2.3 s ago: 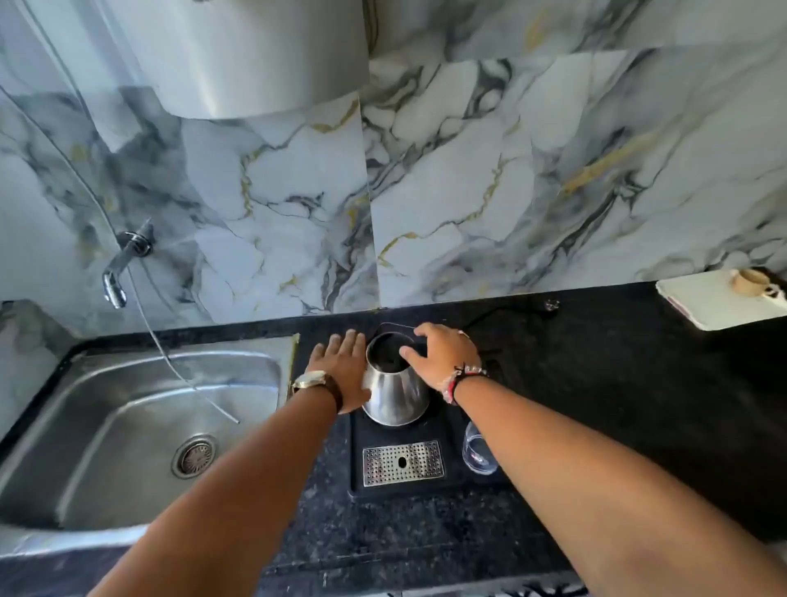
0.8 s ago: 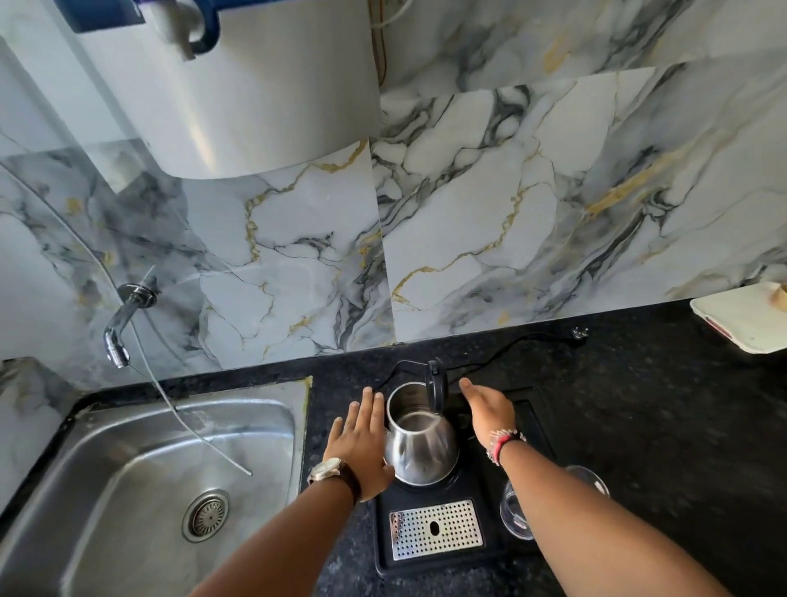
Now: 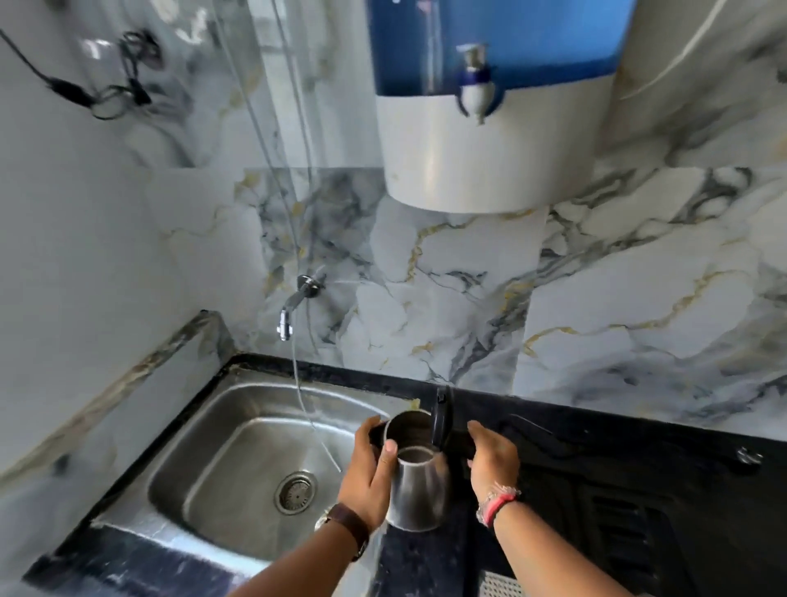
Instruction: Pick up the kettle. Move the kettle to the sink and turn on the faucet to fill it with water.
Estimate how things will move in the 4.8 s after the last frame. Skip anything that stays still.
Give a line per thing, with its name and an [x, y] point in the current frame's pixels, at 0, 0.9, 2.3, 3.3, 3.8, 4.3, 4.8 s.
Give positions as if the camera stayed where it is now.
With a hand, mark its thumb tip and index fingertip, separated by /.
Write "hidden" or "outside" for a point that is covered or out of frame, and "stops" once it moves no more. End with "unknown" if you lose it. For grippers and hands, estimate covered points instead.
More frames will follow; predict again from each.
stainless steel kettle with black lid and handle: [418, 474] [274, 379] stops
left hand: [396, 442]/[384, 418] [265, 363]/[271, 351] [264, 348]/[280, 329] [253, 373]/[267, 335] [264, 377]/[270, 337] [265, 377]/[271, 337] [262, 379]/[278, 344]
right hand: [471, 423]/[470, 450] [324, 353]/[316, 366] [326, 348]/[324, 362] [318, 348]/[313, 367] [320, 352]/[311, 369] [322, 352]/[313, 368] [323, 353]/[318, 371]

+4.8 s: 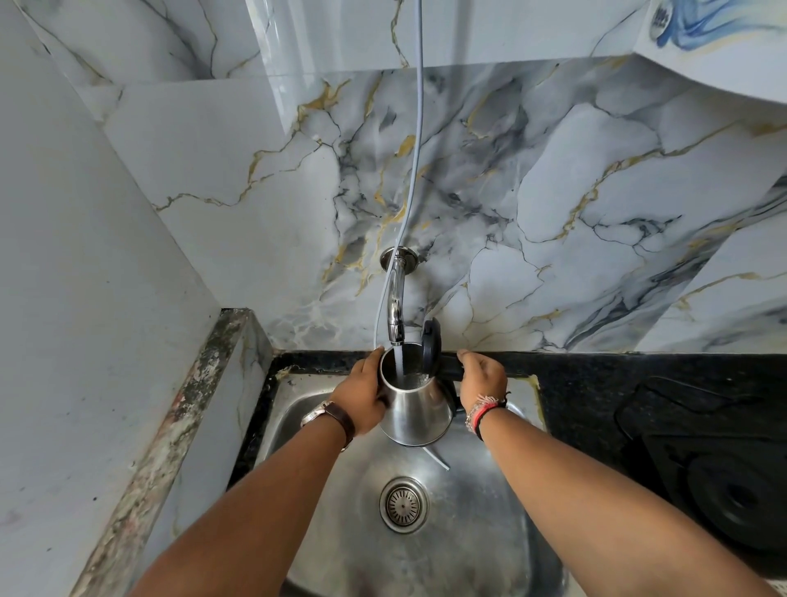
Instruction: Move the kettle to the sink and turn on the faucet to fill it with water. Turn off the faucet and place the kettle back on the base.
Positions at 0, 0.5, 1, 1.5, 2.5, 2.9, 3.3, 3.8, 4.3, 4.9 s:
stainless steel kettle with black lid and handle: [414, 399] [413, 399] [410, 401] [408, 402] [408, 402] [407, 405] [407, 401] [407, 401] [408, 408] [472, 460]
left hand: [379, 403]/[379, 348] [379, 403]/[379, 348] [376, 404]/[376, 351] [377, 404]/[375, 351] [377, 406]/[376, 351] [377, 403]/[375, 352] [375, 340]/[376, 329] [405, 325]/[395, 327] [347, 402]/[370, 357] [407, 447]/[423, 387]
right hand: [462, 354]/[458, 380] [459, 354]/[460, 378] [454, 357]/[451, 382] [452, 357]/[451, 383] [452, 357]/[453, 383] [452, 360]/[452, 385] [453, 357]/[451, 385] [451, 357]/[452, 384] [455, 367]/[453, 393] [533, 417]/[519, 435]

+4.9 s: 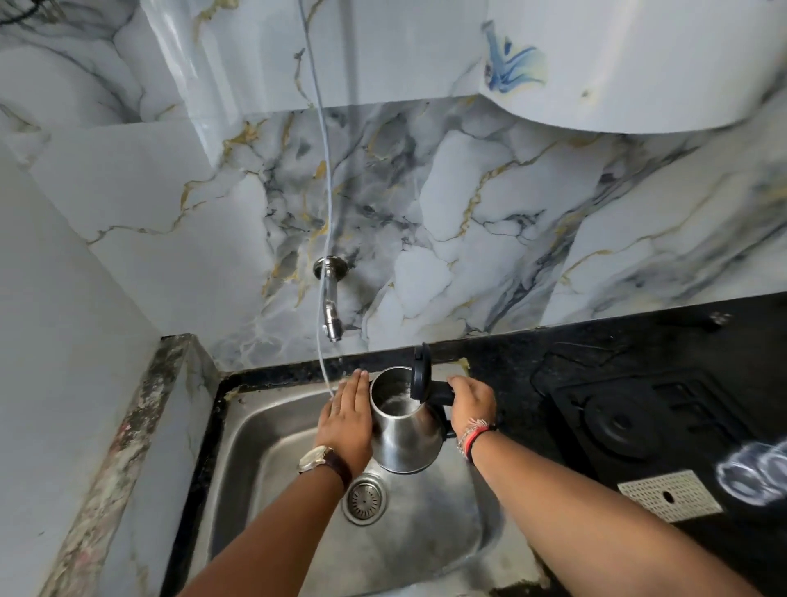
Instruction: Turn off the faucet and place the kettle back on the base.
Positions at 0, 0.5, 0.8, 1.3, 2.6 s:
stainless steel kettle with black lid and handle: [406, 423] [573, 419] [660, 403] [664, 395] [678, 406]
left hand: [351, 426]/[359, 370] [519, 419]/[516, 364] [616, 409]/[603, 353] [628, 403]/[615, 351] [642, 409]/[651, 348]
right hand: [450, 379]/[442, 397] [618, 370]/[624, 399] [696, 359]/[699, 386] [699, 356]/[696, 382] [699, 401]/[672, 357]

